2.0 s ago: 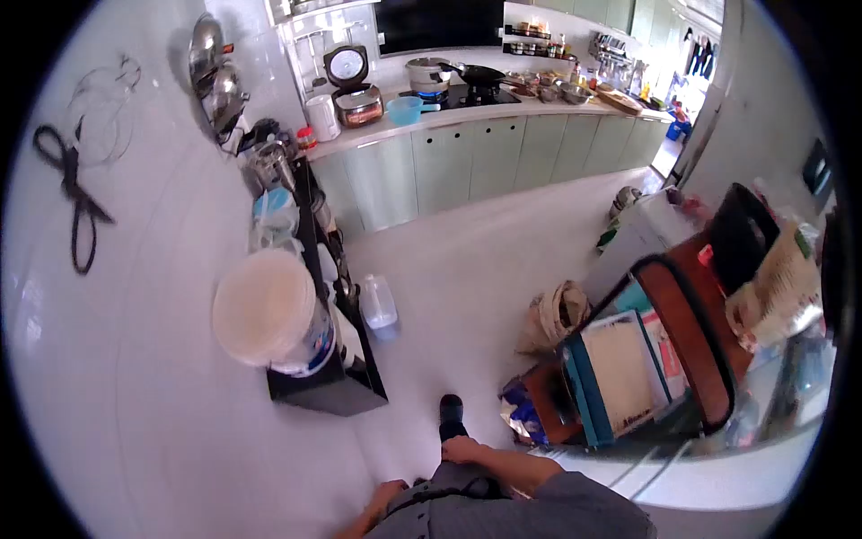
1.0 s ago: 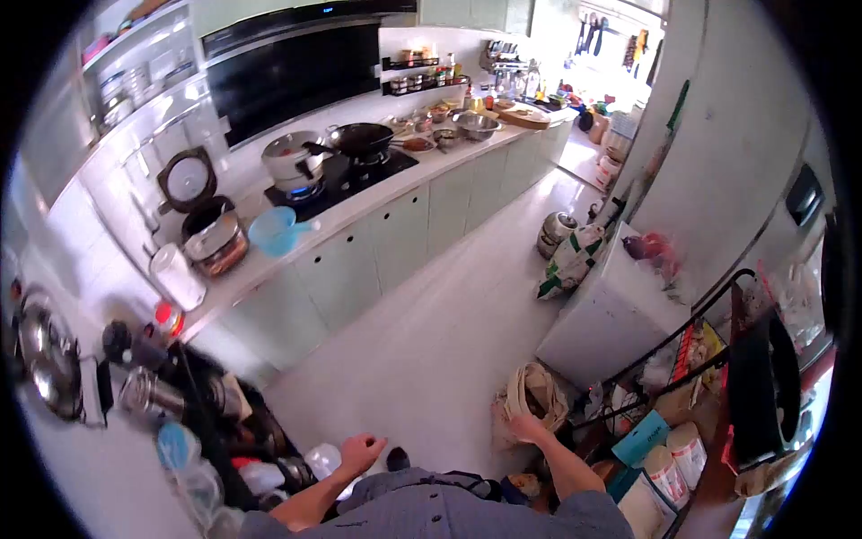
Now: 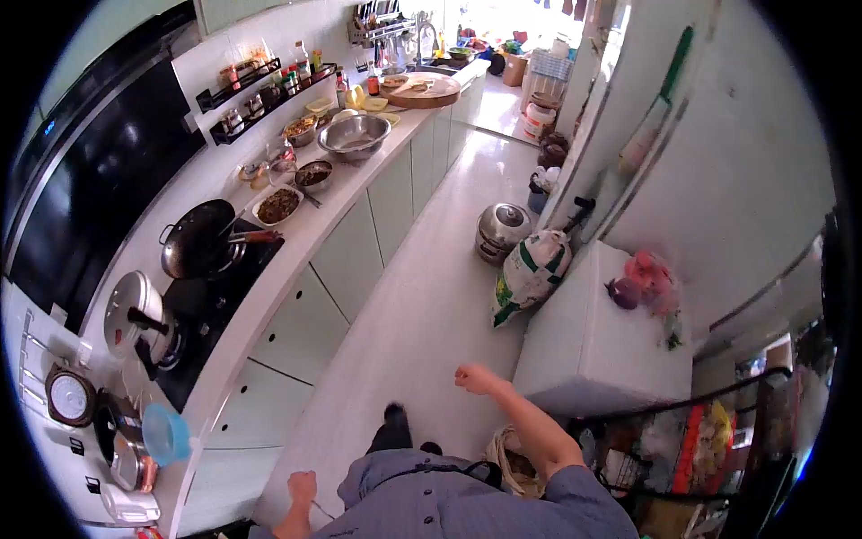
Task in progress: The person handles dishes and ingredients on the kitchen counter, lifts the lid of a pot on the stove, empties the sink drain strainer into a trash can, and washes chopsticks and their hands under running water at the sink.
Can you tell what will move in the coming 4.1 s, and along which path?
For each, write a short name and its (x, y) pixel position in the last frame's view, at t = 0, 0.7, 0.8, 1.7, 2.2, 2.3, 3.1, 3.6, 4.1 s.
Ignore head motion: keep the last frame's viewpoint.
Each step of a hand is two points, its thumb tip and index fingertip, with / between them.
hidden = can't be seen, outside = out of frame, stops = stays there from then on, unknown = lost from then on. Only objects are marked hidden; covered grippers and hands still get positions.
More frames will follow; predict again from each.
large stainless steel basin: (354, 136) (354, 136) (354, 136) (354, 136) (354, 136) (354, 136) (354, 136) (361, 115) (383, 106)
left hand: (312, 472)/(309, 479) (396, 223)/(390, 231) (419, 212)/(412, 220) (455, 138)/(454, 143) (437, 118)/(436, 124) (431, 119)/(430, 124) (384, 128)/(387, 131) (395, 115)/(392, 119) (416, 108)/(415, 115)
right hand: (457, 381)/(457, 376) (490, 336)/(491, 340) (494, 311)/(494, 316) (490, 167)/(492, 171) (487, 133)/(488, 136) (475, 117)/(476, 120) (422, 101)/(419, 104) (407, 83)/(397, 92) (407, 94)/(403, 97)

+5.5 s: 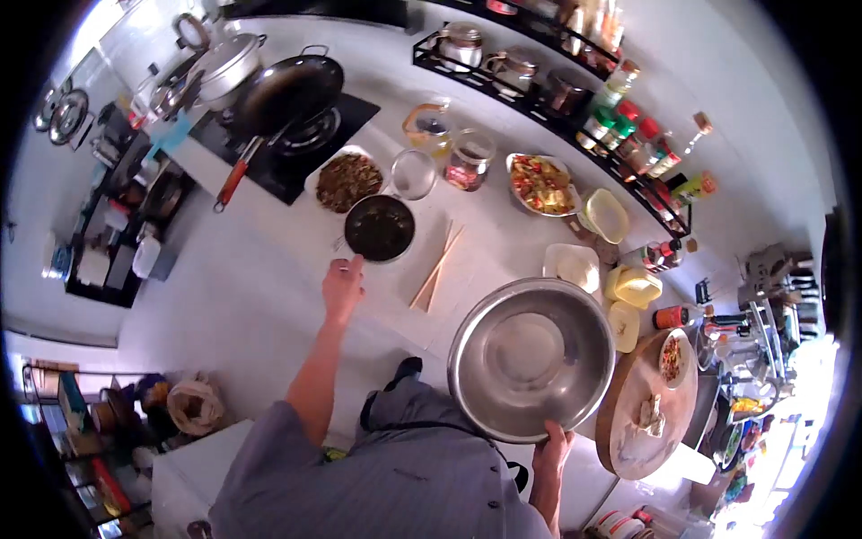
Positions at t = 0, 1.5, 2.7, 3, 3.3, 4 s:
large stainless steel basin: (531, 360) (479, 305) (488, 297) stops
white square plate of potato slices and red peppers: (541, 183) (541, 183) (539, 183) (544, 185) (549, 186) (528, 281)
left hand: (359, 262)/(352, 266) (418, 287)/(408, 283) (420, 328)/(403, 326) (418, 330)/(400, 327) (420, 327)/(401, 321) (432, 296)/(453, 280)
right hand: (551, 420)/(555, 416) (537, 366)/(547, 362) (571, 208)/(565, 208) (569, 210)/(565, 208) (573, 211)/(572, 210) (614, 310)/(606, 295)

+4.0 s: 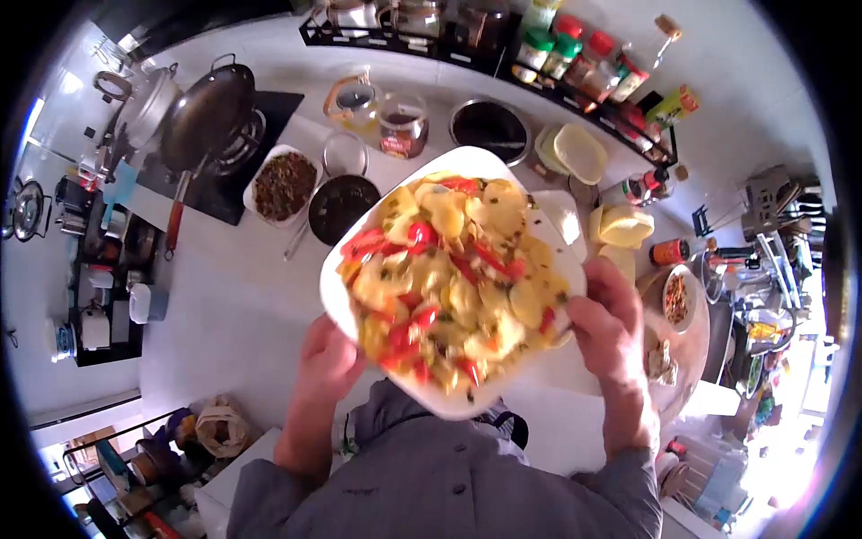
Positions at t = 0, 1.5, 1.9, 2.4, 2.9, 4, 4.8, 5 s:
large stainless steel basin: (422, 298) (422, 298) (422, 298) (422, 298) (422, 298) (450, 296) (446, 262) (437, 245)
white square plate of potato slices and red peppers: (454, 280) (448, 374) (473, 365) (503, 304) (492, 152) (489, 127) stops
wooden chopstick: (393, 216) (393, 216) (393, 216) (393, 216) (393, 216) (393, 216) (367, 251) (361, 260)
left hand: (341, 323)/(371, 292) (371, 386)/(394, 355) (412, 352)/(432, 345) (415, 302)/(431, 300) (339, 365)/(344, 355) (386, 331)/(391, 326) (359, 279)/(357, 265) (348, 289)/(344, 281)
right hand: (574, 301)/(563, 279) (544, 407)/(545, 386) (527, 409)/(520, 379) (546, 358)/(534, 338) (519, 189)/(513, 180) (523, 284)/(535, 276) (513, 289)/(511, 286) (503, 271)/(501, 268)

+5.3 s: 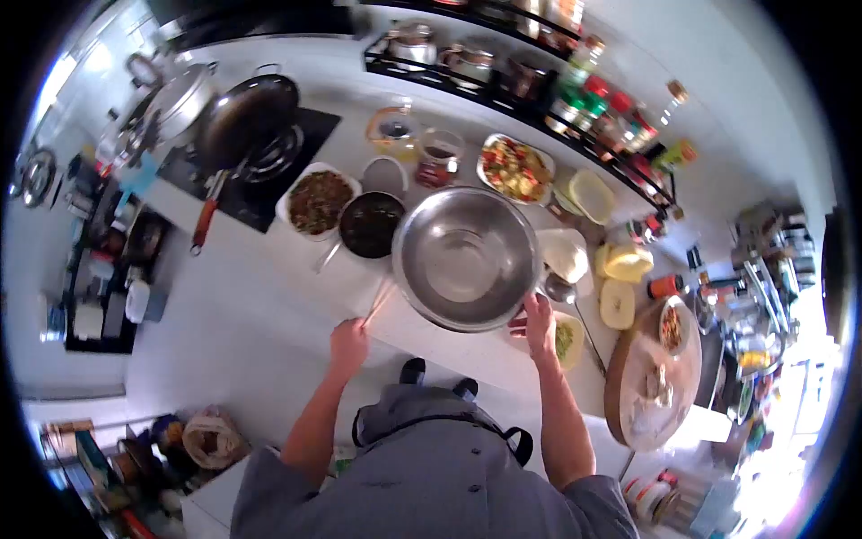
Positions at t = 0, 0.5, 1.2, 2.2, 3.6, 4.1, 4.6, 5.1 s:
wooden chopstick: (379, 303) (514, 372) (607, 403) (668, 366) hidden hidden hidden hidden
wooden chopstick: (382, 305) (508, 374) (597, 402) (664, 362) hidden hidden hidden hidden
left hand: (363, 328)/(364, 322) (446, 388)/(451, 385) (531, 407)/(542, 388) (561, 441)/(555, 430) (173, 309)/(181, 303) (120, 233)/(120, 227) (123, 160)/(121, 150) (137, 156)/(140, 154)
right hand: (529, 295)/(525, 296) (501, 384)/(501, 356) (557, 395)/(551, 398) (657, 361)/(653, 366) (168, 328)/(164, 314) (121, 230)/(127, 224) (138, 151)/(147, 148) (126, 130)/(125, 136)

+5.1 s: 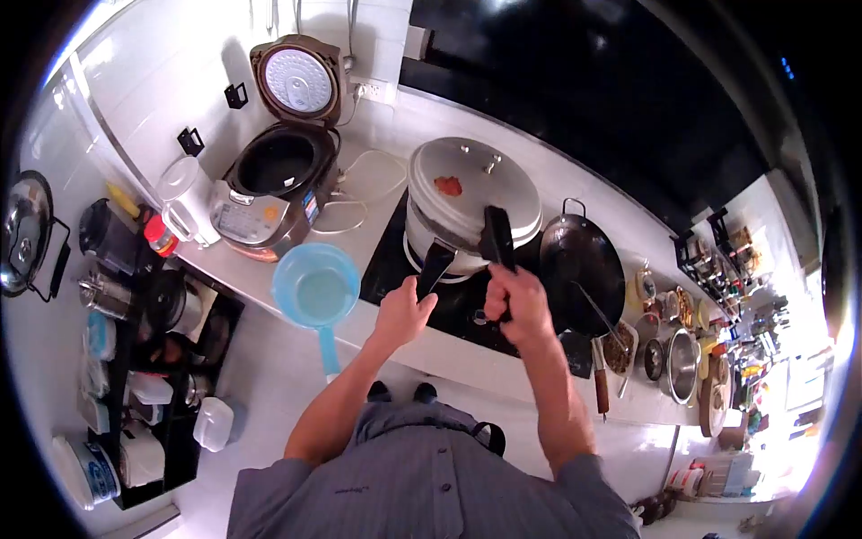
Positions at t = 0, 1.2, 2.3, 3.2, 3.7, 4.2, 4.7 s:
silver pressure cooker lid with black handle: (474, 189) (480, 161) (471, 193) (472, 194) (472, 193) (479, 182) (477, 173)
right hand: (496, 267)/(499, 281) (554, 223)/(537, 230) (490, 274)/(488, 274) (483, 286)/(481, 283) (482, 284)/(480, 280) (503, 267)/(499, 268) (510, 253)/(512, 262)

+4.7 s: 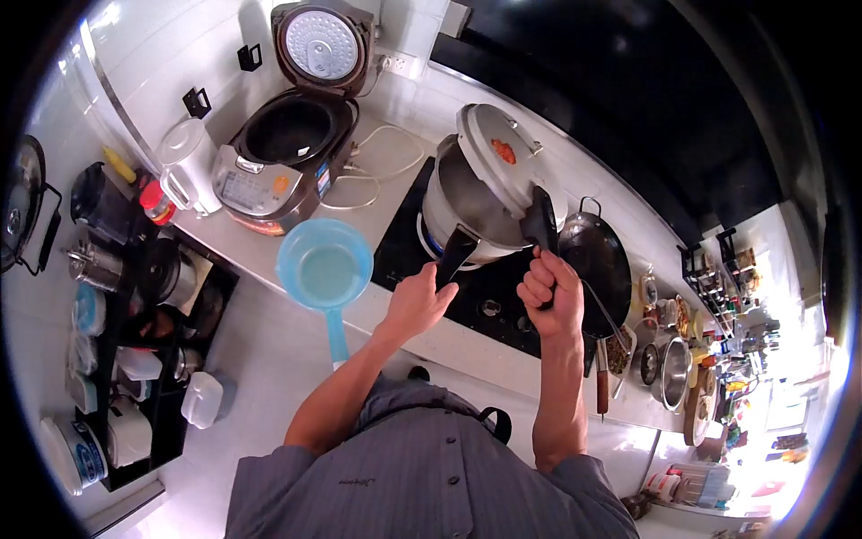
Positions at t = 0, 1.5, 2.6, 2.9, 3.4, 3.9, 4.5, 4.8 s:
silver pressure cooker lid with black handle: (508, 162) (502, 180) (503, 177) (501, 180) (500, 180) (500, 180) hidden hidden
left hand: (455, 286)/(434, 275) (455, 286)/(438, 276) (458, 292)/(433, 264) (460, 294)/(432, 262) (470, 368)/(467, 355) (631, 478)/(632, 474) (665, 484)/(664, 480) (679, 479)/(678, 477)
right hand: (546, 251)/(548, 261) (506, 272)/(505, 274) (516, 272)/(506, 272) (528, 275)/(506, 276) (535, 382)/(533, 385) (572, 471)/(575, 462) (654, 482)/(663, 470) (674, 486)/(678, 484)

